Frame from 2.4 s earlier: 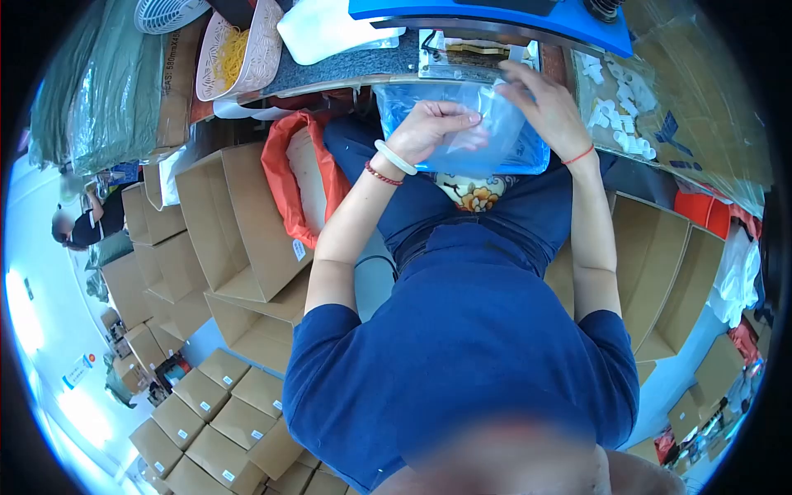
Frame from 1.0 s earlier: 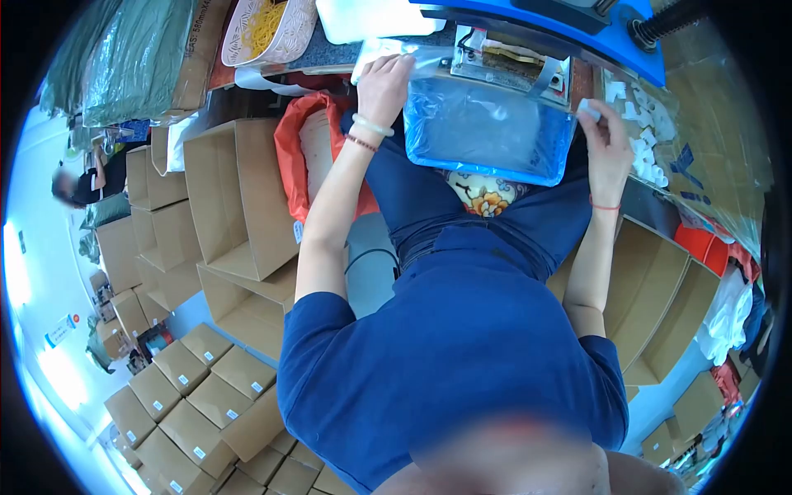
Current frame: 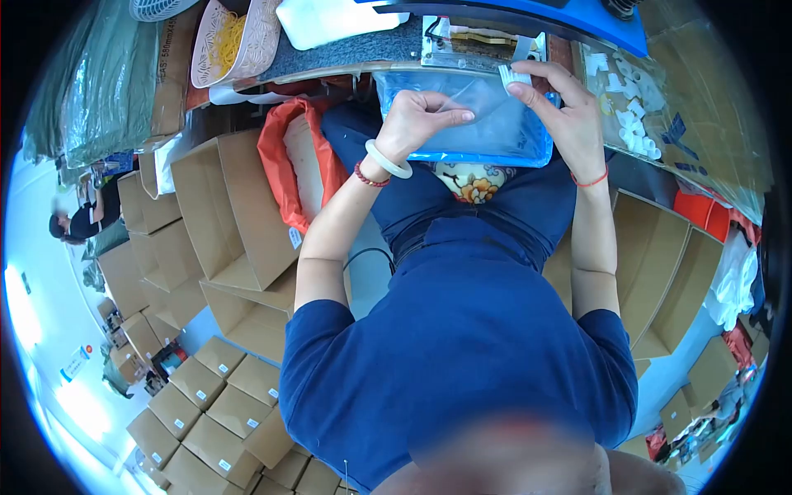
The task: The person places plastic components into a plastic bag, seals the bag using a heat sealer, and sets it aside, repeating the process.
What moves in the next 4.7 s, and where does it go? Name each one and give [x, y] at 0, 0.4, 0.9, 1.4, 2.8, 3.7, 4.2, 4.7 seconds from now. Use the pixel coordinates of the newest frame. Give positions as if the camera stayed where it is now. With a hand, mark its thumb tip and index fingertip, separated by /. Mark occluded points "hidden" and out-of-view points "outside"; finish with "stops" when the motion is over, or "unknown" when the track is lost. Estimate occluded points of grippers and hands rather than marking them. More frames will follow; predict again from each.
clear plastic pouch: [470, 109] [474, 121] [485, 88] [486, 89] hidden hidden hidden hidden
clear plastic pouch: hidden hidden hidden hidden [463, 103] [485, 87] hidden hidden
clear plastic pouch: hidden hidden hidden hidden hidden hidden [404, 72] [485, 120]
white plastic spout: [514, 78] [503, 97] hidden hidden hidden hidden hidden hidden
white plastic spout: hidden hidden hidden hidden hidden hidden [500, 104] [499, 85]
left hand: [467, 117]/[464, 114] [475, 130]/[473, 127] [481, 67]/[491, 70] [326, 19]/[285, 6] [452, 104]/[451, 95] [391, 30]/[385, 23] [397, 84]/[396, 71] [465, 118]/[474, 117]
right hand: [513, 92]/[516, 71] [508, 109]/[507, 89] [575, 83]/[578, 71] [593, 69]/[601, 58] [504, 89]/[506, 62] [593, 63]/[597, 54] [499, 115]/[500, 95] [496, 95]/[494, 75]

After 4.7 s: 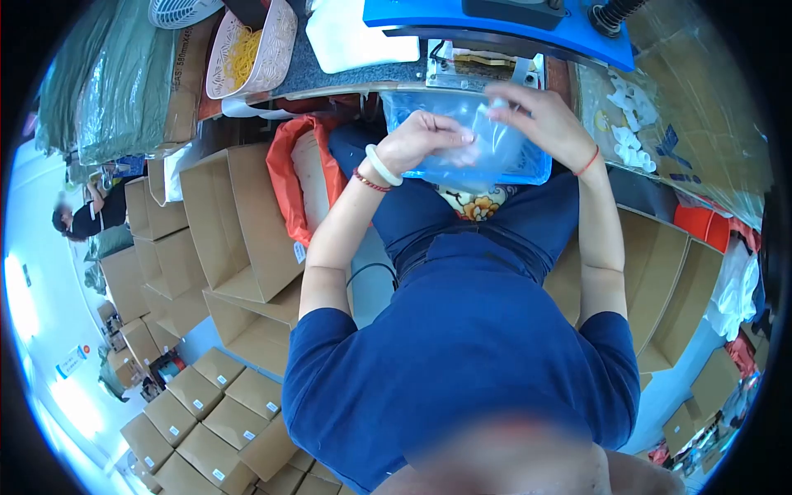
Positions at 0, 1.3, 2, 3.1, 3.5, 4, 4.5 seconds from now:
clear plastic pouch: hidden [460, 125] [482, 127] [476, 118] hidden hidden hidden
clear plastic pouch: hidden hidden hidden [436, 119] [484, 130] [485, 111] [485, 111]
white plastic spout: hidden [498, 100] [492, 73] [483, 68] hidden hidden hidden
left hand: [466, 136]/[475, 136] [455, 123]/[453, 113] [473, 110]/[483, 107] [438, 121]/[435, 112] [468, 125]/[479, 126] [424, 65]/[424, 66] [394, 88]/[396, 80]
right hand: [495, 114]/[493, 96] [509, 106]/[510, 89] [535, 83]/[538, 66] [495, 113]/[498, 94] [503, 101]/[502, 89] [590, 92]/[593, 82] [609, 103]/[612, 87]

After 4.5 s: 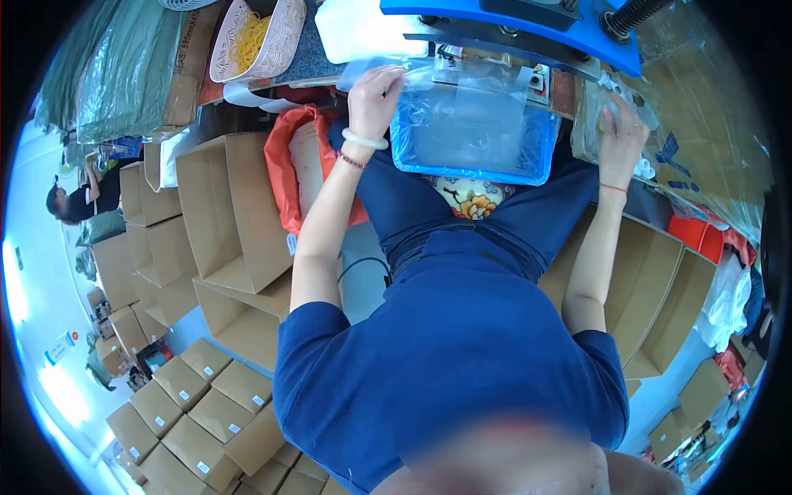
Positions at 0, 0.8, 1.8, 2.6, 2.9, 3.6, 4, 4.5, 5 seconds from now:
clear plastic pouch: [387, 74] [490, 147] [496, 103] hidden hidden hidden hidden hidden hidden
clear plastic pouch: hidden hidden [425, 83] [493, 107] [489, 105] hidden hidden hidden hidden
clear plastic pouch: hidden hidden hidden hidden hidden [451, 94] [471, 119] [493, 108] [492, 112]
white plastic spout: [610, 110] [512, 106] hidden hidden hidden hidden hidden hidden hidden
white plastic spout: hidden hidden hidden hidden hidden [515, 122] [503, 95] hidden hidden
left hand: [401, 80]/[403, 72] [479, 140]/[487, 142] [412, 93]/[410, 83] [482, 79]/[491, 80] [406, 44]/[386, 23] [435, 104]/[434, 93] [469, 114]/[468, 109] [481, 80]/[492, 82] [393, 84]/[394, 73]
right hand: [612, 108]/[616, 92] [509, 117]/[505, 98] [507, 132]/[510, 113] [592, 89]/[594, 81] [593, 103]/[596, 88] [518, 126]/[518, 111] [510, 100]/[515, 81] [598, 96]/[602, 87] [600, 111]/[608, 99]

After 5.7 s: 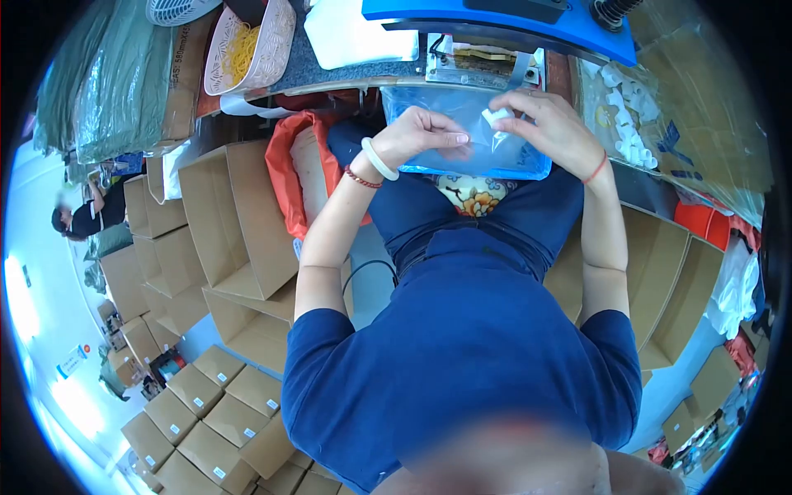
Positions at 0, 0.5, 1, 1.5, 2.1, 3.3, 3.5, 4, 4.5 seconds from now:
clear plastic pouch: [480, 139] [487, 103] [487, 103] hidden hidden hidden hidden hidden hidden
clear plastic pouch: hidden hidden [406, 78] [471, 138] [488, 108] hidden hidden hidden hidden
clear plastic pouch: hidden hidden hidden hidden hidden [491, 145] [490, 118] [484, 112] [484, 112]
white plastic spout: hidden hidden hidden hidden hidden [511, 118] [497, 61] [492, 61] [487, 62]
left hand: [462, 141]/[470, 141] [448, 79]/[445, 80] [395, 92]/[391, 83] [463, 144]/[471, 141] [400, 49]/[386, 33] [478, 138]/[484, 138] [476, 99]/[485, 98] [396, 55]/[370, 22] [417, 104]/[417, 96]
right hand: [501, 127]/[500, 109] [586, 78]/[591, 67] [509, 129]/[509, 105] [498, 115]/[494, 94] [588, 79]/[596, 62] [510, 113]/[508, 105] [547, 79]/[546, 62] [600, 90]/[609, 81] [506, 114]/[504, 92]

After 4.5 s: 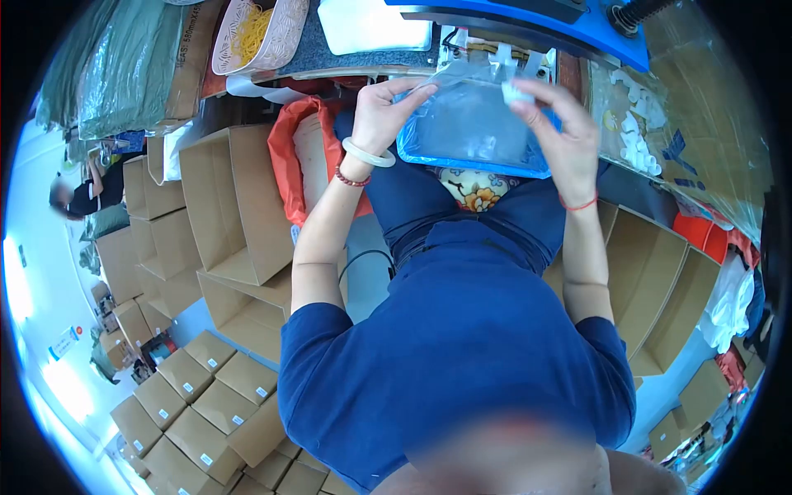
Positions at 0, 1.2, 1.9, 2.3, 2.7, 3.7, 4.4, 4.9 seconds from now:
clear plastic pouch: [452, 84] [453, 96] [501, 114] [498, 100] [498, 100] hidden hidden hidden
clear plastic pouch: hidden hidden hidden hidden [397, 58] [502, 109] [493, 108] hidden
clear plastic pouch: hidden hidden hidden hidden hidden hidden [450, 86] [488, 116]
white plastic spout: [515, 94] [506, 111] [511, 56] hidden hidden hidden hidden hidden
white plastic spout: hidden hidden hidden hidden [550, 111] hidden [502, 54] hidden
white plastic spout: hidden hidden hidden hidden hidden hidden [514, 97] [528, 87]
left hand: [429, 93]/[429, 85] [443, 96]/[440, 86] [491, 87]/[502, 88] [449, 55]/[448, 51] [402, 78]/[399, 70] [484, 78]/[490, 81] [439, 100]/[437, 89] [475, 114]/[475, 112]
right hand: [518, 108]/[518, 87] [509, 123]/[510, 103] [581, 86]/[585, 68] [605, 93]/[610, 86] [554, 120]/[556, 102] [602, 127]/[600, 115] [517, 112]/[521, 88] [531, 97]/[535, 78]

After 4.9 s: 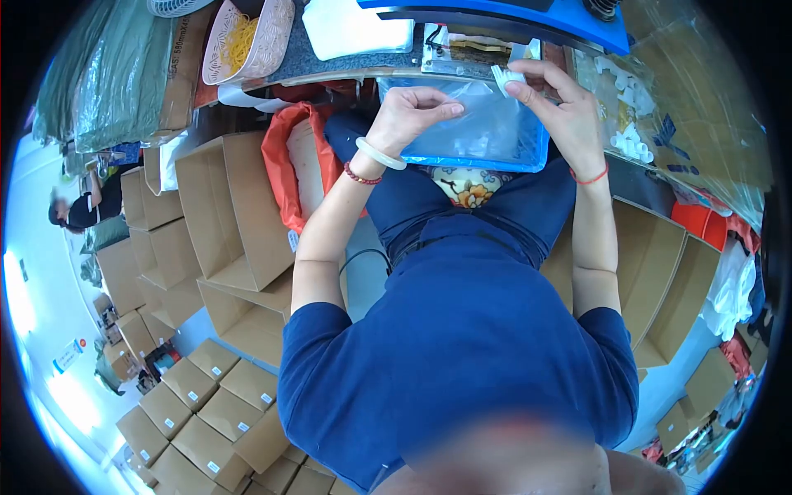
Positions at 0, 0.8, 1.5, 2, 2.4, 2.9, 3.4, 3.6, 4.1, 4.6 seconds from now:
clear plastic pouch: hidden hidden [369, 63] [443, 101] [470, 124] [486, 101] [483, 97] [483, 97] hidden hidden
clear plastic pouch: hidden hidden hidden hidden hidden hidden [366, 65] [412, 74] [478, 118] [475, 138]
white plastic spout: hidden hidden hidden [511, 110] [498, 100] hidden hidden hidden hidden hidden
white plastic spout: hidden hidden hidden hidden hidden hidden [574, 81] [484, 100] [505, 75] [497, 102]
left hand: [458, 110]/[459, 109] [471, 65]/[479, 69] [389, 69]/[392, 59] [436, 93]/[431, 87] [464, 123]/[462, 119] [475, 71]/[484, 74] [380, 77]/[379, 66] [409, 88]/[405, 79] [464, 117]/[467, 117] [472, 132]/[476, 132]
right hand: [511, 89]/[515, 70] [602, 73]/[614, 70] [588, 80]/[587, 66] [514, 117]/[515, 100] [505, 106]/[500, 89] [584, 71]/[580, 59] [572, 89]/[574, 75] [488, 110]/[488, 89] [503, 87]/[503, 72] [501, 104]/[499, 95]

